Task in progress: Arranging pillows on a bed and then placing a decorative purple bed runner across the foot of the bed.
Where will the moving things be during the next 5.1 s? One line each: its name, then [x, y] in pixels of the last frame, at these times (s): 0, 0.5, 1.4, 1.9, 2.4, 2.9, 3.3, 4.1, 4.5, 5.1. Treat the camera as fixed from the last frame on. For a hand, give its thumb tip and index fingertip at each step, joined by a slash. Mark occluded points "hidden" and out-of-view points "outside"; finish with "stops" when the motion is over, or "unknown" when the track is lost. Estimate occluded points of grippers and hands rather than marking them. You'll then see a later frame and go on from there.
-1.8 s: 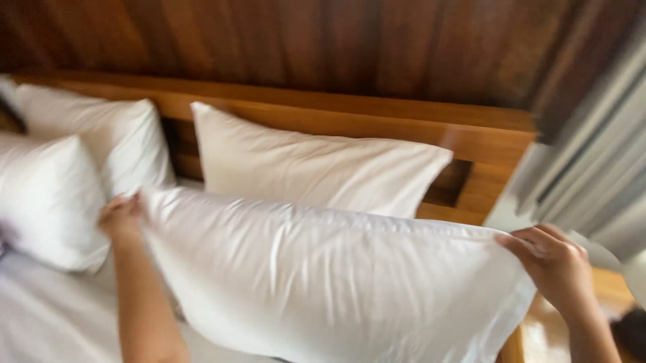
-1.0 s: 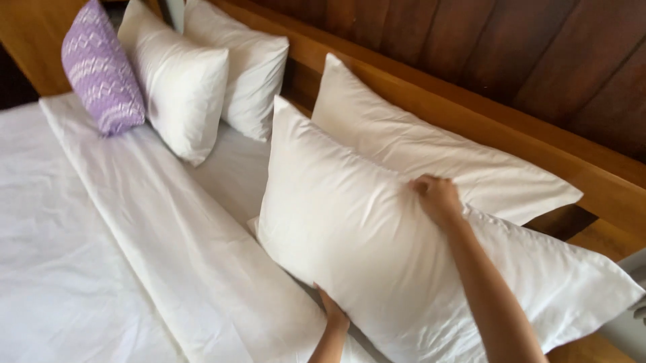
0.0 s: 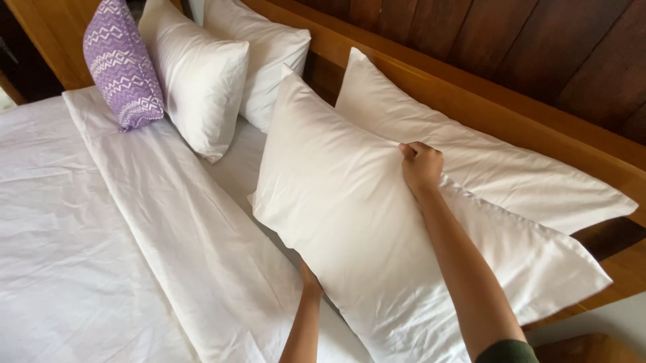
white pillow: [394, 240] [382, 231] [374, 218] [441, 233] stops
left hand: [298, 248]/[306, 253] [337, 305]/[346, 304] [396, 354]/[380, 347] outside outside outside outside unknown
right hand: [402, 148]/[403, 152] [437, 199]/[449, 194] [547, 252]/[548, 232] outside outside outside outside unknown

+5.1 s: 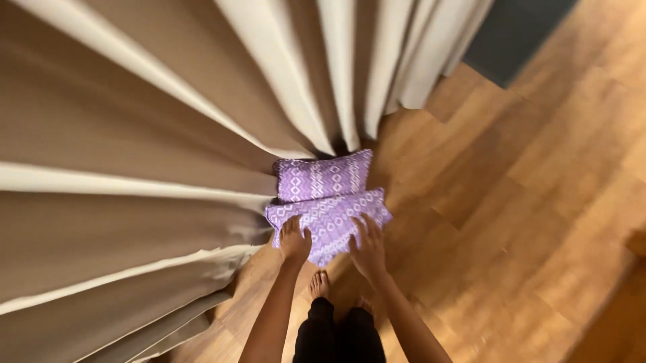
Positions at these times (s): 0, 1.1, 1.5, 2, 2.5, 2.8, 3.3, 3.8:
purple patterned cushion: [323, 177] [325, 187] [518, 361] hidden hidden hidden hidden hidden
left hand: [307, 231]/[302, 216] [350, 214]/[350, 211] outside unknown
right hand: [352, 236]/[353, 218] [379, 230]/[404, 168] outside unknown

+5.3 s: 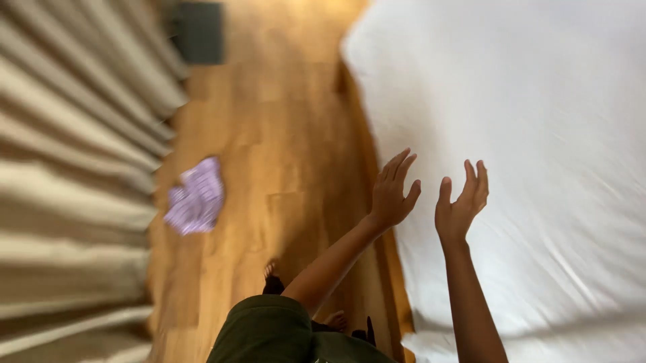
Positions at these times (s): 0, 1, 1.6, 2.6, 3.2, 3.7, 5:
purple patterned bed runner: [197, 198] [197, 198] [183, 182] [332, 60] [511, 26] outside [528, 89]
left hand: [417, 181]/[415, 157] [204, 227]/[191, 223] [153, 169]/[156, 168] [293, 22]/[315, 52] outside outside [455, 64]/[452, 74]
right hand: [448, 181]/[466, 164] [200, 213]/[197, 206] [187, 188]/[182, 177] outside outside outside [475, 143]/[468, 145]

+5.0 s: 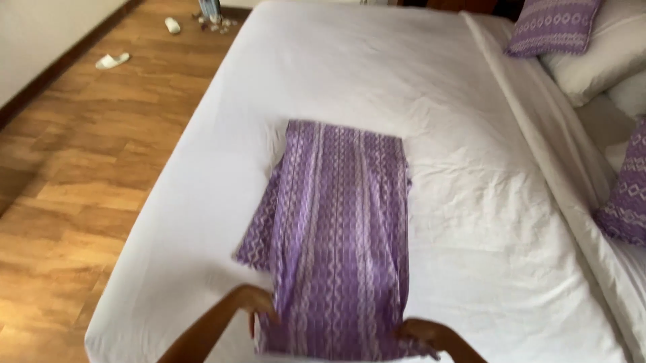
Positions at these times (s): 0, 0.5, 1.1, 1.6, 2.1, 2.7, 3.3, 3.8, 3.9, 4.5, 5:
purple patterned bed runner: [338, 237] [346, 117] [328, 262] [320, 338] [324, 308] [330, 291] [335, 293] [336, 272] [338, 249] stops
left hand: [277, 316]/[282, 313] [262, 76]/[264, 74] [217, 315]/[223, 319] outside outside outside outside outside outside outside outside
right hand: [399, 333]/[397, 339] [441, 94]/[437, 93] [424, 331]/[415, 338] outside outside outside outside outside outside [101, 351]/[107, 331] [66, 256]/[68, 237]

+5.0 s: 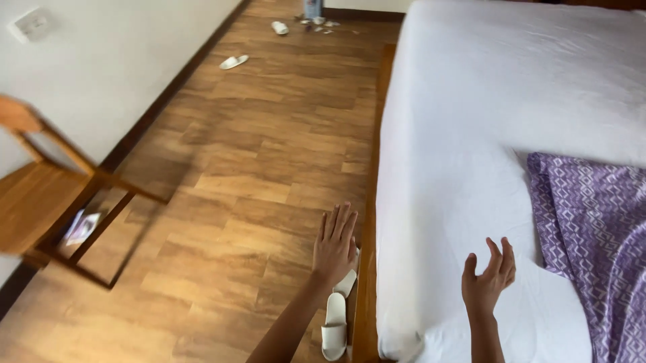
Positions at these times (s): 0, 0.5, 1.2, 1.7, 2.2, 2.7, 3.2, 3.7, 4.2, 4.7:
purple patterned bed runner: [598, 247] [598, 247] [598, 247] [642, 246] [601, 175] [579, 102] [564, 135] [564, 151] [505, 65] [509, 24]
left hand: [351, 236]/[356, 212] [384, 147]/[398, 132] [473, 113]/[490, 109] [502, 95]/[512, 96] [502, 96]/[522, 94] [550, 32]/[556, 29] [500, 32]/[500, 34] [482, 60]/[481, 67] [517, 22]/[519, 38] outside
right hand: [473, 258]/[487, 240] [457, 196]/[470, 183] [515, 192]/[530, 193] [559, 188]/[563, 191] [545, 107]/[544, 104] [540, 53]/[534, 49] [503, 88]/[499, 91] [490, 106]/[491, 110] outside/[497, 11] [459, 1]/[462, 2]

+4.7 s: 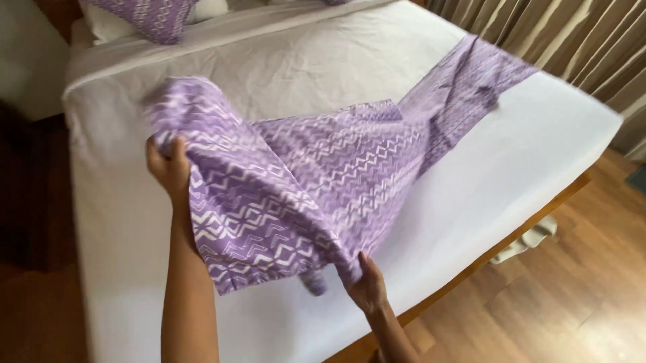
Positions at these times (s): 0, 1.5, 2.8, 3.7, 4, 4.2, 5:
purple patterned bed runner: [338, 171] [204, 264] [108, 135] [98, 203] [140, 236] [159, 234] [193, 199]
left hand: [182, 141]/[171, 135] [28, 318]/[22, 305] outside/[6, 89] outside [39, 230]/[48, 227] [47, 227]/[57, 219] [118, 184]/[115, 185]
right hand: [358, 254]/[350, 250] [158, 357]/[183, 358] outside outside [30, 360]/[47, 362] [58, 354]/[79, 361] [144, 296]/[146, 308]

